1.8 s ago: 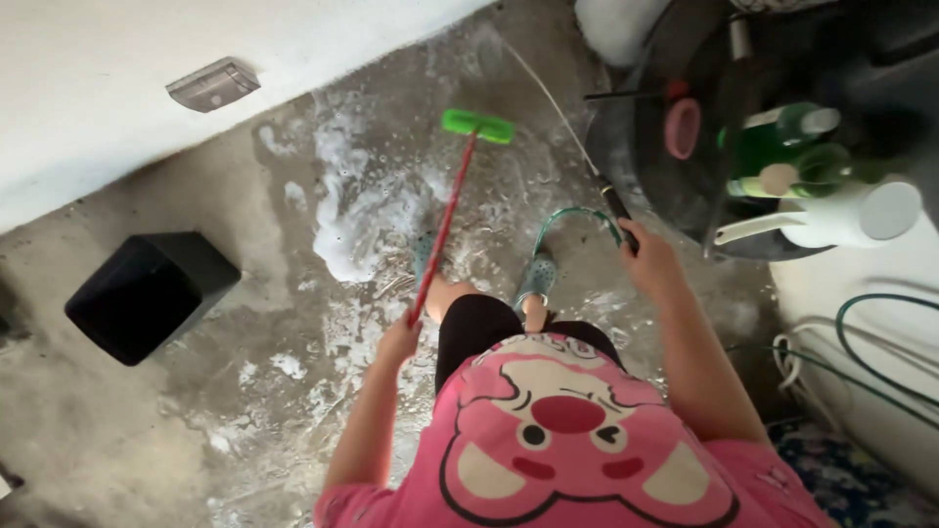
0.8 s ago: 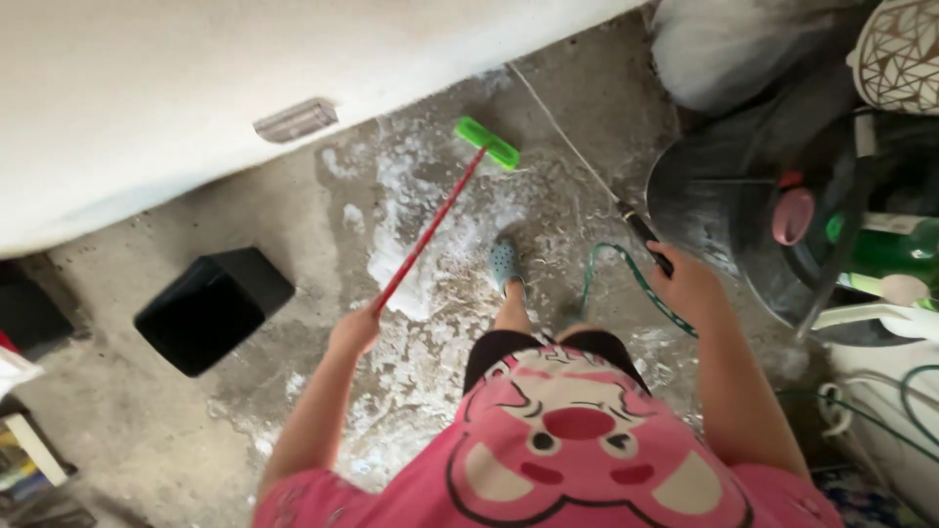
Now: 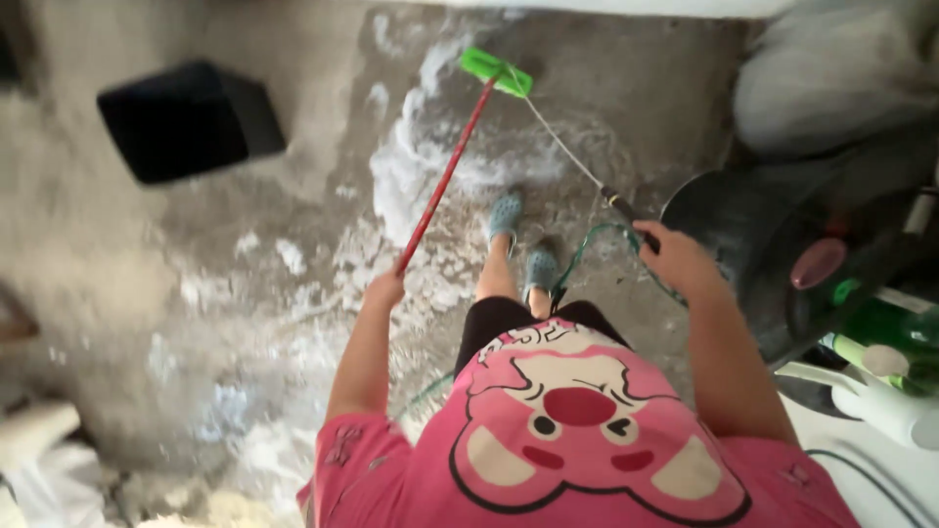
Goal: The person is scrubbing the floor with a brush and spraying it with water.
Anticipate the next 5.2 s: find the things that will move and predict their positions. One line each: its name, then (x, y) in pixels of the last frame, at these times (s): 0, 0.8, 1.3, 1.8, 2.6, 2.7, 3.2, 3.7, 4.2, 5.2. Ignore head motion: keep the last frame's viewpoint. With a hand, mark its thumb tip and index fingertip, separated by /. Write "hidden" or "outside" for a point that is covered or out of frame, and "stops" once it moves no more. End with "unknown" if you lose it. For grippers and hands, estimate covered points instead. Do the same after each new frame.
green floor brush with red handle: (450, 167) (413, 112) (393, 261) (480, 143) (338, 207) (328, 175) (356, 105) (373, 122) (391, 203) (413, 122)
green hose with black spray nozzle: (628, 216) (591, 218) (611, 236) (614, 246) (579, 148) (568, 130) (556, 39) (557, 16) (596, 72) (685, 84)
left hand: (402, 272)/(402, 251) (421, 180)/(425, 181) (368, 358)/(364, 344) (449, 207)/(457, 192) (341, 308)/(341, 288) (339, 253)/(335, 247) (396, 163)/(379, 154) (372, 220)/(366, 204) (376, 301)/(373, 279) (362, 184)/(377, 164)
right hand: (640, 250)/(637, 226) (612, 259)/(605, 233) (624, 264)/(620, 238) (628, 272)/(627, 245) (602, 182)/(597, 156) (594, 156)/(586, 131) (583, 66)/(573, 44) (585, 43)/(571, 19) (622, 97)/(613, 72) (707, 117)/(703, 90)

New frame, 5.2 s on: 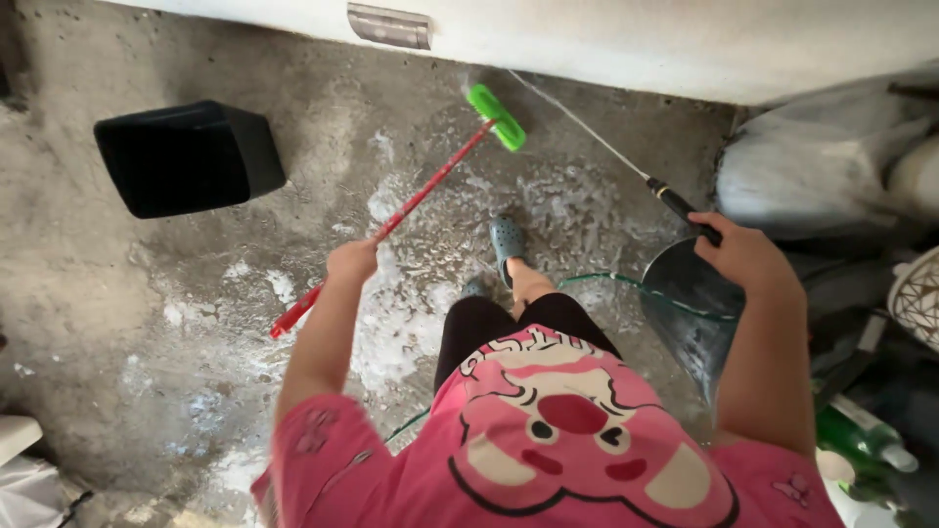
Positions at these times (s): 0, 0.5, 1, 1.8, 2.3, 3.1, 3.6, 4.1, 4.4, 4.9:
green floor brush with red handle: (423, 192) (464, 170) (361, 197) (312, 196) (348, 209) (474, 239) (380, 384) (502, 261) (591, 236) (446, 340)
green hose with black spray nozzle: (681, 207) (639, 199) (577, 189) (507, 211) (517, 258) (608, 401) (615, 462) (652, 450) (698, 468) (684, 462)
left hand: (370, 250)/(385, 229) (413, 208)/(423, 199) (292, 261)/(317, 235) (277, 282)/(277, 267) (353, 305)/(346, 282) (444, 296)/(449, 276) (340, 467)/(344, 444) (461, 332)/(464, 311) (540, 286)/(548, 270) (373, 419)/(379, 394)
right hand: (698, 241)/(696, 214) (654, 237)/(651, 211) (592, 225)/(590, 195) (523, 239)/(520, 215) (538, 290)/(531, 263) (626, 433)/(623, 409) (630, 494)/(626, 472) (663, 485)/(661, 462) (707, 506)/(707, 484) (691, 495)/(692, 475)

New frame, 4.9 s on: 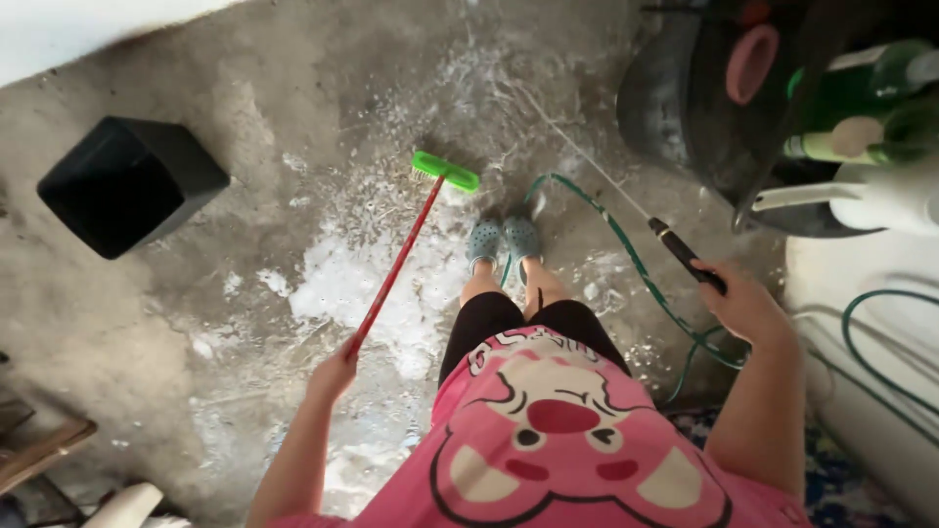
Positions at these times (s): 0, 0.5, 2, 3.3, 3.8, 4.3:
green floor brush with red handle: (405, 252) (477, 54) (428, 319) (434, 355) (484, 152) (414, 157)
green hose with black spray nozzle: (684, 254) (660, 248) (636, 182) (657, 289) (655, 202) (625, 51)
left hand: (356, 352)/(355, 328) (440, 127)/(453, 99) (437, 438)/(431, 416) (432, 460)/(421, 442) (464, 244)/(466, 224) (389, 278)/(387, 247)
right hand: (704, 286)/(699, 264) (670, 286)/(669, 264) (670, 188)/(651, 174) (685, 314)/(672, 291) (683, 234)/(676, 207) (655, 76)/(643, 53)

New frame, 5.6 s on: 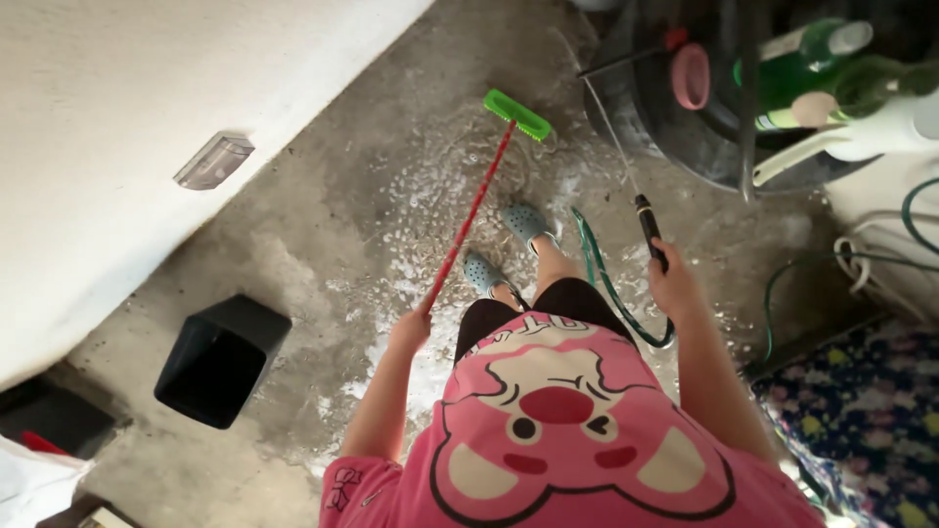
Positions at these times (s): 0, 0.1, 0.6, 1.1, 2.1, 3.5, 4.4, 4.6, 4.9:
green floor brush with red handle: (475, 205) (474, 207) (478, 196) (518, 127) (512, 248) (518, 259) (558, 337) (558, 359) (564, 283)
green hose with black spray nozzle: (650, 230) (651, 240) (646, 269) (621, 295) (616, 400) (733, 395) (806, 344) (810, 361) (831, 385)
left hand: (429, 316)/(432, 291) (427, 316)/(430, 291) (428, 309)/(424, 285) (475, 218)/(475, 197) (475, 326)/(470, 314) (480, 366)/(479, 335) (560, 452)/(553, 433) (557, 464)/(546, 447) (562, 356)/(554, 339)
right hand: (653, 260)/(658, 242) (651, 270)/(658, 250) (645, 300)/(651, 279) (614, 325)/(622, 306) (611, 436)/(618, 415) (741, 434)/(740, 408) (841, 380)/(824, 348) (846, 396)/(827, 362) (865, 423)/(848, 386)

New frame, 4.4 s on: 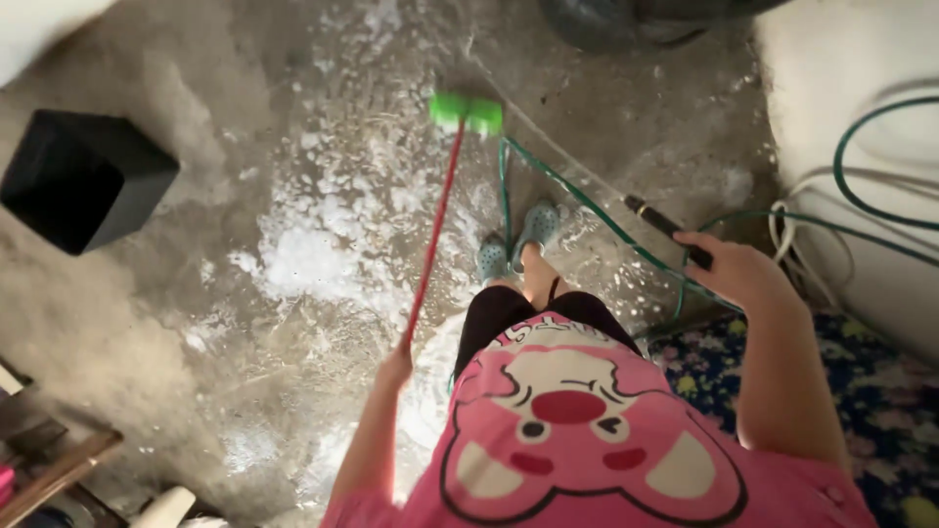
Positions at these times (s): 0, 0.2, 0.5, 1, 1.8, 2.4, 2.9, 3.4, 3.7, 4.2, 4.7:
green floor brush with red handle: (439, 220) (426, 236) (440, 137) (451, 321) (455, 294) (373, 246) (321, 172) (347, 163) (367, 247) (318, 286) (390, 360)
green hose with black spray nozzle: (665, 227) (663, 249) (676, 277) (706, 239) (618, 238) (554, 251) (496, 291) (483, 300) (461, 266) (433, 211) (409, 219)
left hand: (408, 339)/(407, 321) (394, 345)/(390, 328) (424, 226)/(422, 208) (448, 454)/(444, 420) (496, 406)/(486, 387) (413, 348)/(399, 326) (374, 253)/(353, 235) (407, 242)/(409, 231) (410, 345)/(406, 332) (377, 364)/(366, 347) (459, 459)/(437, 443)
right hand: (688, 272)/(682, 236) (689, 292)/(682, 252) (698, 322)/(695, 281) (736, 272)/(720, 233) (653, 265)/(636, 233) (582, 277)/(566, 247) (521, 318)/(509, 286) (510, 325)/(495, 298) (492, 282)/(473, 258) (464, 224)/(446, 200) (443, 238)/(425, 211)

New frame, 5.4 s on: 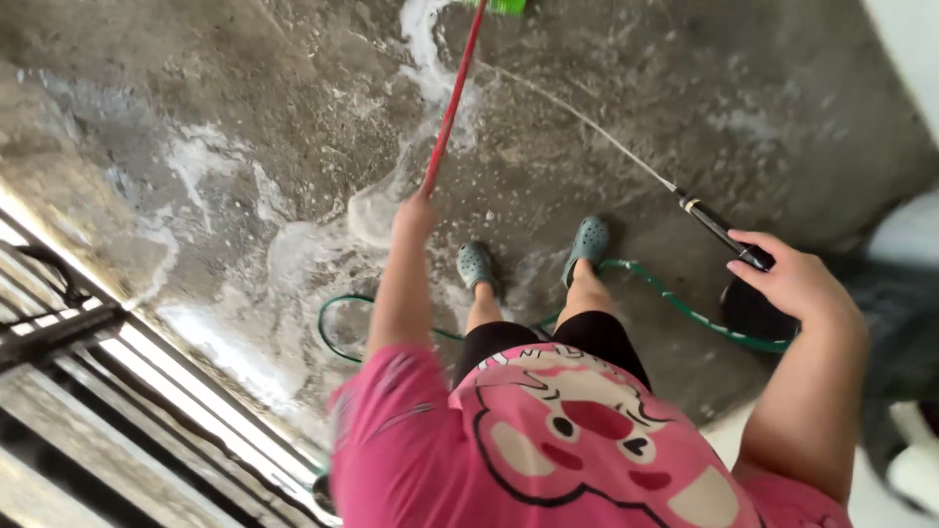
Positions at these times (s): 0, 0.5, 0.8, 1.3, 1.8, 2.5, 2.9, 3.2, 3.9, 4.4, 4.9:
green floor brush with red handle: (459, 85) (460, 261) (489, 273) (511, 249) (567, 216) (579, 108) (630, 114) (640, 46) outside outside (569, 0)
green hose with black spray nozzle: (723, 232) (777, 64) outside outside outside outside outside outside outside outside outside
left hand: (428, 202)/(428, 182) (508, 392)/(489, 378) (570, 354)/(548, 350) (603, 292)/(582, 293) (712, 237)/(686, 251) (719, 131)/(683, 138) (765, 138)/(724, 146) (803, 53)/(762, 66) outside/(767, 7) outside (724, 23)/(682, 38)
right hand: (730, 269)/(735, 236) (812, 90)/(792, 56) (730, 12)/outside outside outside outside outside outside outside outside outside

